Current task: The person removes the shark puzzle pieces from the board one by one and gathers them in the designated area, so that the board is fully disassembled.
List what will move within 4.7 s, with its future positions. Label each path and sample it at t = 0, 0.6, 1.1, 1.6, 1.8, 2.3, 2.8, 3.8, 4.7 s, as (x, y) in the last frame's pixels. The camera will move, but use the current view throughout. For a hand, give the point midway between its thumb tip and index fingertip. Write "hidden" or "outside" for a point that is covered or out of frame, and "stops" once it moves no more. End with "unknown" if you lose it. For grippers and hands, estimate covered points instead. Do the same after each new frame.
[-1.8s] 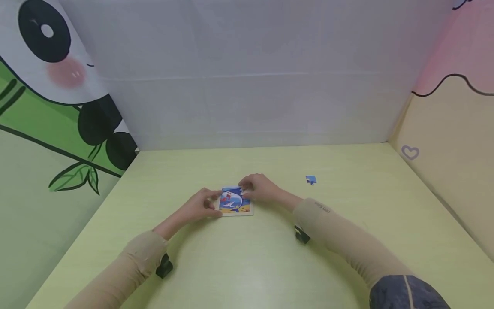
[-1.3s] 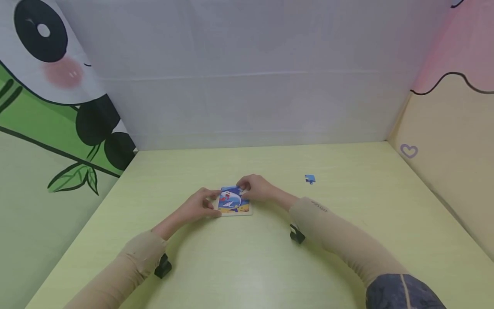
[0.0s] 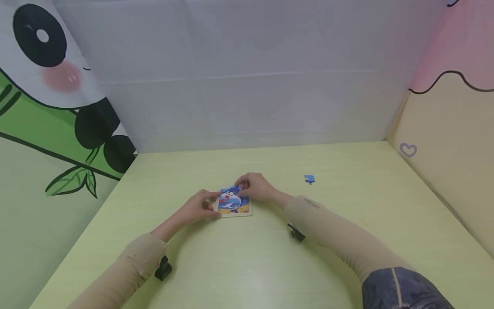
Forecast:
dark blue edge puzzle piece: (235, 189) (248, 182) (266, 180) (283, 179) (289, 178) (293, 179) stops
right hand: (230, 190) (244, 181) (262, 179) (278, 179) (284, 178) (288, 179) (288, 179) (288, 179) (272, 177)

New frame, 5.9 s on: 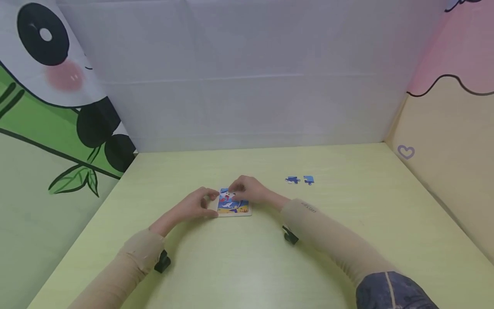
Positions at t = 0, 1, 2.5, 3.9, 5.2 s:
blue and white corner puzzle piece: (224, 191) (224, 190) (229, 185) (266, 174) (272, 179)
right hand: (224, 194) (222, 191) (224, 185) (261, 173) (268, 178)

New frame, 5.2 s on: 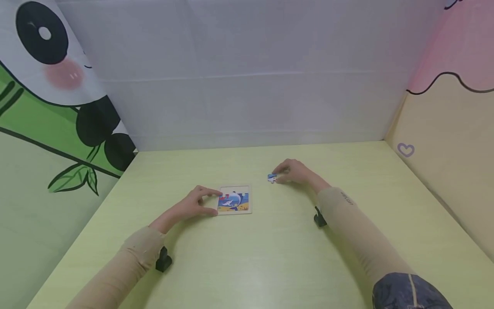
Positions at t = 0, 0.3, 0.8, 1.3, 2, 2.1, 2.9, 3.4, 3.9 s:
right hand: (268, 177) (268, 177) (268, 177) (256, 171) (236, 192) (235, 195) stops

